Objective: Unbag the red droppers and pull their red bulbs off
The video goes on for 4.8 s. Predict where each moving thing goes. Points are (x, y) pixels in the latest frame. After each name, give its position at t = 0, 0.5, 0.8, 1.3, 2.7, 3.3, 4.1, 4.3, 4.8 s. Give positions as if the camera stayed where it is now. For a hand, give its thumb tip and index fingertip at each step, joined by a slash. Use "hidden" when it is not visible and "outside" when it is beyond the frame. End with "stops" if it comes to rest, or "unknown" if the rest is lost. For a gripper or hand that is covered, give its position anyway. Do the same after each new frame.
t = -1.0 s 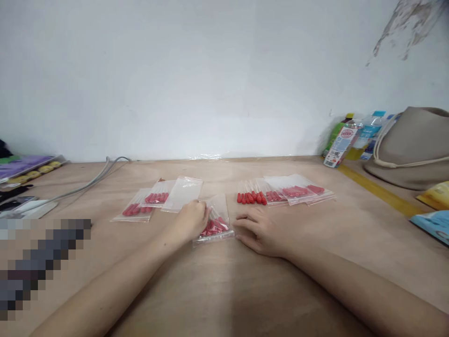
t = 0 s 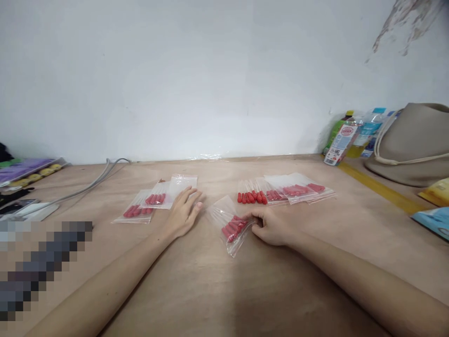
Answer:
clear zip bag: (229, 225) (199, 229) (203, 232) (207, 241) (211, 241) (214, 237) (221, 225) stops
left hand: (200, 204)/(203, 194) (227, 238)/(226, 213) (222, 232)/(227, 211) (225, 220)/(233, 221) (227, 224)/(231, 227) (218, 217)/(230, 218) (220, 238)/(221, 211) stops
right hand: (257, 226)/(239, 221) (238, 219)/(240, 219) (228, 230)/(231, 233) (233, 224)/(233, 227) (236, 225)/(239, 231) (245, 234)/(240, 232) (232, 225)/(229, 221) (230, 228)/(229, 224) (234, 229)/(233, 226)

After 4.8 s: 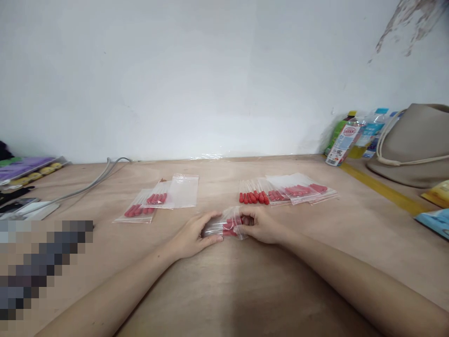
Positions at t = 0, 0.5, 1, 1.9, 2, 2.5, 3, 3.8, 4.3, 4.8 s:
dropper with red bulb: (230, 225) (241, 211) (249, 181) (235, 190) (233, 191) (233, 191) (224, 184) (237, 194) stops
bunch of red-bulb droppers: hidden hidden hidden hidden hidden (224, 234) (224, 234) (227, 233) (227, 230) (234, 223)
left hand: (222, 238)/(223, 213) (220, 239)/(222, 215) (220, 238)/(221, 215) (221, 238)/(223, 218) (221, 238)/(223, 217) (216, 211)/(221, 204) (224, 188)/(224, 183) (223, 237)/(230, 217) stops
right hand: (236, 230)/(235, 226) (252, 206)/(252, 204) (254, 185)/(248, 185) (236, 198)/(238, 200) (240, 196)/(240, 198) (241, 226)/(243, 224) (243, 227)/(243, 228) (240, 223)/(238, 224) (235, 243)/(233, 230) (242, 229)/(236, 224)

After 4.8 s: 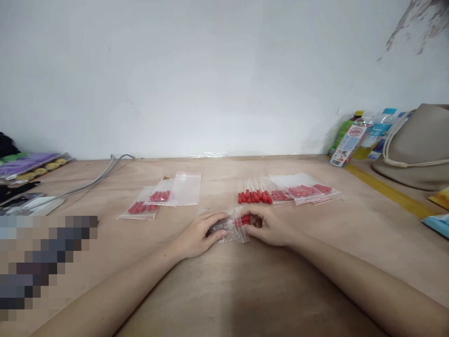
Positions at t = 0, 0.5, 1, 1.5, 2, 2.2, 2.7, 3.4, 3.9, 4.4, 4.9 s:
clear zip bag: (226, 227) (226, 226) (222, 229) (222, 229) (222, 229) (222, 229) (222, 229) (222, 229) (226, 231) (212, 230) (183, 198)
bunch of red-bulb droppers: (237, 222) (271, 182) (250, 191) (257, 181) (253, 192) (249, 191) stops
left hand: (226, 233)/(231, 216) (225, 233)/(231, 219) (236, 184)/(241, 182) (251, 202)/(249, 185) (244, 198)/(246, 191) (241, 201)/(243, 190) (244, 199)/(246, 193) (245, 194)/(245, 186) (222, 240)/(230, 218) (208, 213)/(202, 216) (160, 188)/(150, 192)
right hand: (245, 228)/(238, 222) (279, 181)/(276, 175) (247, 190)/(243, 188) (257, 182)/(255, 179) (254, 196)/(253, 194) (259, 189)/(254, 185) (251, 194)/(247, 194) (253, 197)/(249, 195) (252, 252)/(238, 240) (251, 245)/(242, 236) (251, 243)/(244, 236)

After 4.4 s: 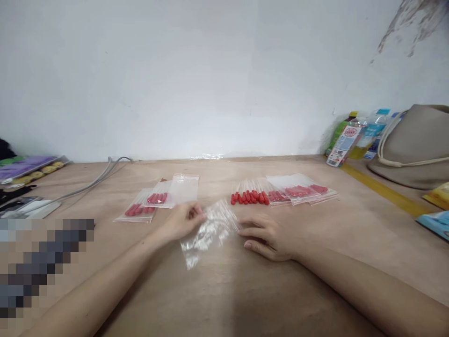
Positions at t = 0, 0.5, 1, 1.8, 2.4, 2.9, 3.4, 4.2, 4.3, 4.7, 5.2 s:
clear zip bag: (208, 231) (180, 200) stops
clear zip bag: (160, 194) (158, 195) (150, 175) (244, 241) (246, 249) (247, 247) (249, 251) (248, 240) (248, 237) (246, 238) (244, 238)
bunch of red-bulb droppers: hidden hidden hidden hidden hidden hidden hidden hidden hidden (238, 235) (231, 226)
left hand: (205, 214)/(200, 217) (157, 190)/(147, 194) (149, 176)/(145, 173) (232, 237)/(225, 216) (236, 245)/(229, 221) (234, 240)/(233, 217) (228, 228)/(227, 211) (230, 231)/(241, 221) (232, 235)/(240, 221) (233, 237)/(233, 238) (223, 228)/(229, 224)
right hand: (248, 246)/(239, 237) (248, 244)/(241, 237) (247, 243)/(241, 238) (243, 241)/(238, 223) (233, 234)/(220, 236) (235, 234)/(229, 240) (239, 235)/(234, 238) (252, 243)/(251, 228) (251, 239)/(248, 227) (250, 239)/(243, 230) (253, 239)/(244, 225)

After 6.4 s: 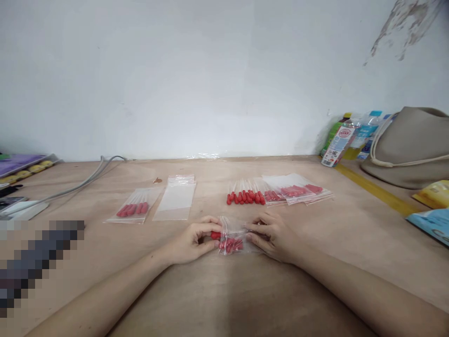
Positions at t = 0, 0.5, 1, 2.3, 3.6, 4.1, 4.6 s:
bunch of red-bulb droppers: (224, 236) (223, 234) (176, 175) (223, 194) stops
bunch of red-bulb droppers: (238, 245) (239, 246) (240, 246) (240, 246) (234, 241) (225, 231) (190, 175)
left hand: (220, 242)/(232, 235) (220, 241)/(227, 232) (171, 180)/(171, 175) (229, 204)/(221, 189) (224, 244)/(228, 241) (218, 230)/(223, 226) (186, 180)/(185, 171)
right hand: (250, 236)/(243, 230) (249, 235)/(243, 232) (250, 236)/(243, 230) (249, 236)/(243, 230) (255, 261)/(242, 229) stops

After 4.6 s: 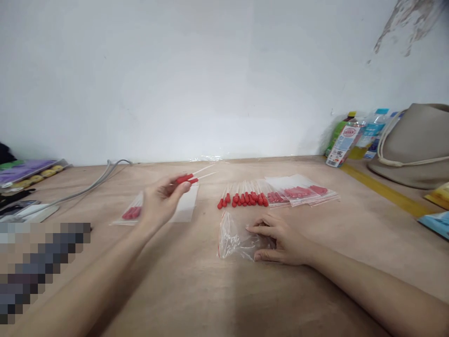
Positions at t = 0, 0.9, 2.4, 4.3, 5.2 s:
clear zip bag: (243, 239) (244, 239) (242, 247) hidden (176, 213)
clear zip bag: (132, 211) (132, 211) (132, 211) (185, 211) (246, 239)
bunch of red-bulb droppers: (193, 177) (225, 196) stops
left hand: (189, 183)/(187, 174) (237, 198)/(234, 194) (221, 258)/(234, 235) (194, 193)/(190, 183) (231, 236)/(225, 216)
right hand: (258, 260)/(246, 231) (257, 261)/(246, 232) (260, 270)/(242, 229) (261, 232)/(254, 213) (260, 233)/(257, 226)

